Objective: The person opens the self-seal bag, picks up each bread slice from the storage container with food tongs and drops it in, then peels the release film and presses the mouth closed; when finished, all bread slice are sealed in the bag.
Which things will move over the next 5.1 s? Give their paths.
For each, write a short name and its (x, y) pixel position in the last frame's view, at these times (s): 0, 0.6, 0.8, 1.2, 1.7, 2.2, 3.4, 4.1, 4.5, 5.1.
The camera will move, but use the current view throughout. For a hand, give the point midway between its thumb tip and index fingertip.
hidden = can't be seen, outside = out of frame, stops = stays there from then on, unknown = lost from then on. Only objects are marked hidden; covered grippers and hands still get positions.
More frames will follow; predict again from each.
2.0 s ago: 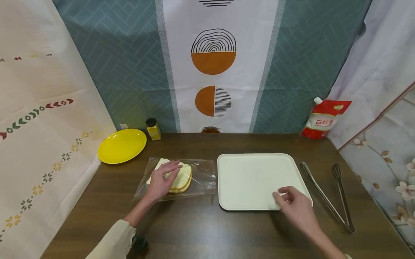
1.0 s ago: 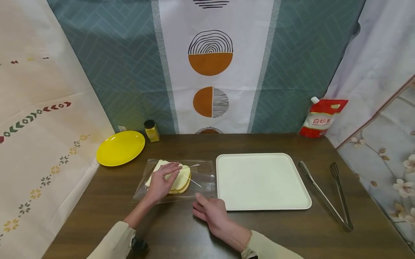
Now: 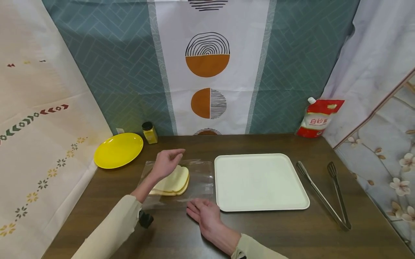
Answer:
clear self-seal bag with bread slices: (173, 182) (175, 183) (176, 183) (176, 182) (177, 179) (177, 178) (204, 186) (223, 211) (223, 211) (222, 223)
thin translucent release film strip: hidden hidden hidden hidden (205, 157) (192, 148) (204, 150) (223, 176) (223, 173) hidden
left hand: (182, 154) (197, 164) (197, 167) (196, 165) (187, 150) (166, 145) (163, 170) (185, 192) (188, 188) (190, 185)
right hand: (192, 200) (189, 202) (191, 203) (191, 203) (199, 194) (207, 177) (243, 162) (262, 187) (263, 179) (186, 186)

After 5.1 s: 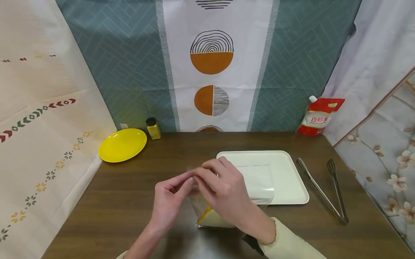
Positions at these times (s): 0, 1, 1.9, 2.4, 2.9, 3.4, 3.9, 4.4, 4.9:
clear self-seal bag with bread slices: (226, 212) (226, 209) (226, 202) (227, 200) (227, 199) (226, 199) stops
thin translucent release film strip: hidden (250, 171) (205, 169) (221, 156) (248, 151) (274, 149) (301, 146) (312, 150) (325, 178)
right hand: (192, 176) (194, 179) (205, 161) (225, 148) (263, 137) (300, 130) (342, 125) (369, 129) (357, 150)

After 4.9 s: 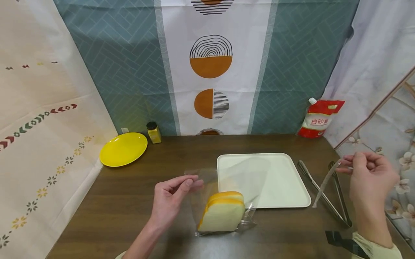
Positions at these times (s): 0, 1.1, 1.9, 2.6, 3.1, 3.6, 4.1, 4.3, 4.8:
thin translucent release film strip: (326, 181) (307, 219) (302, 226) stops
left hand: (194, 181) (194, 183) (196, 183) (187, 178) stops
right hand: (357, 152) (323, 198) (286, 183) (255, 168) (259, 170) (260, 169) (262, 175) (263, 176) (263, 180)

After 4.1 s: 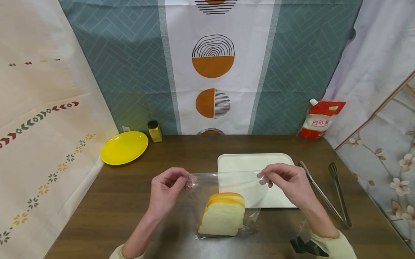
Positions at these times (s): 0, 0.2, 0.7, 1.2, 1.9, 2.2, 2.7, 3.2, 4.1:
left hand: (187, 176) (186, 177) (187, 177) (187, 177) (187, 179) (186, 180) (184, 183) (191, 184) (191, 180)

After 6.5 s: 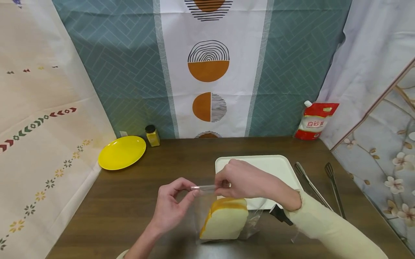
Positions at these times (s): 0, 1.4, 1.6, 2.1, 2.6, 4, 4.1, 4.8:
clear self-seal bag with bread slices: (226, 213) (222, 213) (220, 213) (221, 213) (220, 213) (182, 212) (181, 212) (180, 192)
left hand: (198, 193) (189, 193) (187, 192) (186, 191) (184, 192) (137, 195) (136, 191) (143, 171)
right hand: (217, 195) (243, 192) (248, 192) (255, 192) (259, 193) (221, 193) (218, 190) (211, 170)

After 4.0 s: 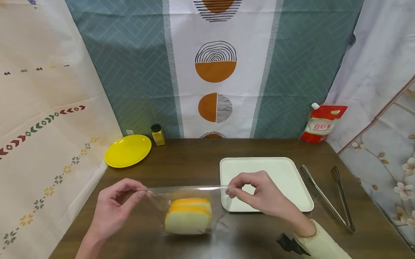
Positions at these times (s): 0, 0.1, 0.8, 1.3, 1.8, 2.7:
clear self-seal bag with bread slices: (188, 211) (187, 211) (185, 192) (187, 185) (189, 183) (190, 180)
left hand: (144, 193) (143, 189) (149, 169) (156, 157) (160, 151) (168, 151)
right hand: (227, 193) (224, 190) (217, 170) (215, 159) (214, 153) (213, 156)

